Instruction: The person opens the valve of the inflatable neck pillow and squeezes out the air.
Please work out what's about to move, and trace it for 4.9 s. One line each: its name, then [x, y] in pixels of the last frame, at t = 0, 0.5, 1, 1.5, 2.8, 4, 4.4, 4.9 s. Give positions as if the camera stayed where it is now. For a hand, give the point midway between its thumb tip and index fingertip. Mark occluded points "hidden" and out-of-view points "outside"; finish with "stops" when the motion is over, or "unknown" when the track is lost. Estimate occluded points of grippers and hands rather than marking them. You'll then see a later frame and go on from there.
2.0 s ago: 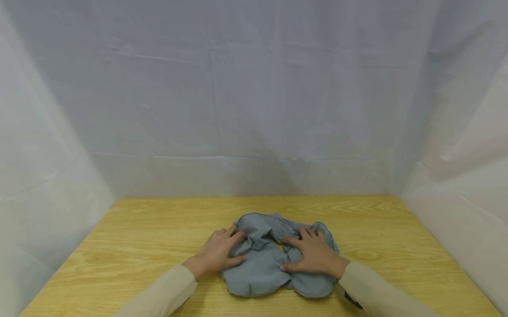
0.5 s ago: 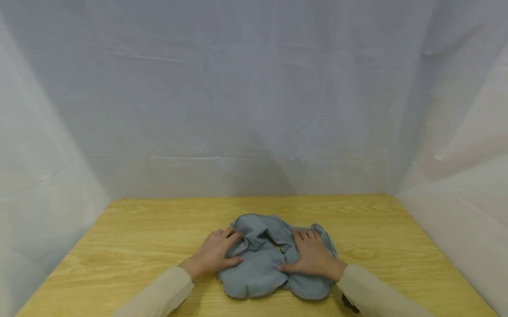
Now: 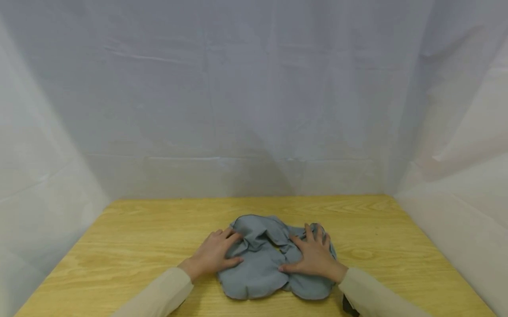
right hand: [278, 247] [279, 246] [278, 248] [280, 247] [277, 248] [267, 248] [266, 247] [276, 263]

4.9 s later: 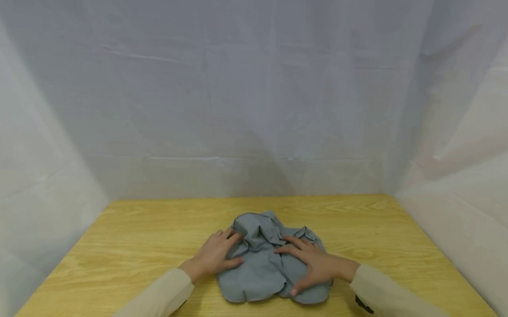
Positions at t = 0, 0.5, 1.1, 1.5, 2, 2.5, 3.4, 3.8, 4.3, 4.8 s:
right hand: [276, 263] [275, 267] [275, 265] [277, 267] [271, 267] [267, 268] [265, 268] [261, 269] [261, 267] [263, 264]

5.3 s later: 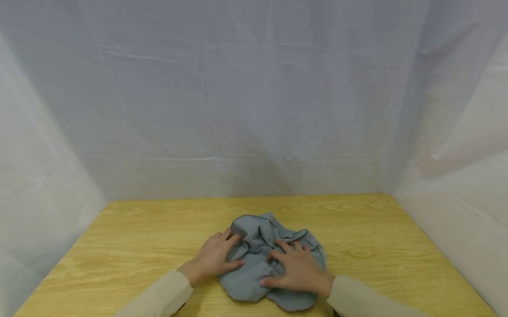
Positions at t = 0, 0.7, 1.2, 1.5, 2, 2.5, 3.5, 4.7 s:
right hand: [257, 267] [253, 265] [254, 266] [255, 263] [259, 248] [257, 250] [257, 250] [257, 244]

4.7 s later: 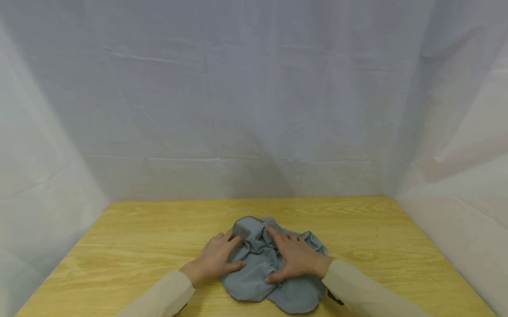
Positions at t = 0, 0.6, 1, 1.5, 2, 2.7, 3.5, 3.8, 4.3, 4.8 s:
right hand: [258, 245] [255, 248] [255, 251] [254, 252] [253, 250] [251, 257] [252, 258] [252, 258] [249, 249] [249, 249]

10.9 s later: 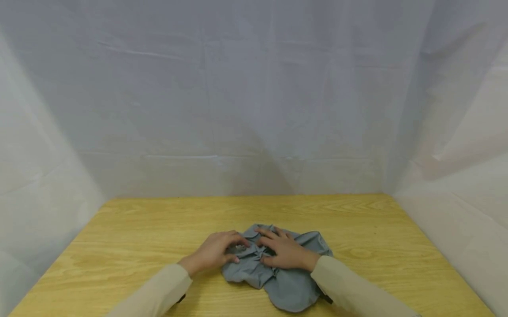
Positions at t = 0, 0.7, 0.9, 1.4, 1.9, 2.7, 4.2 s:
right hand: [251, 249] [250, 249] [249, 246] [250, 240] [250, 244] [253, 248] [271, 271]

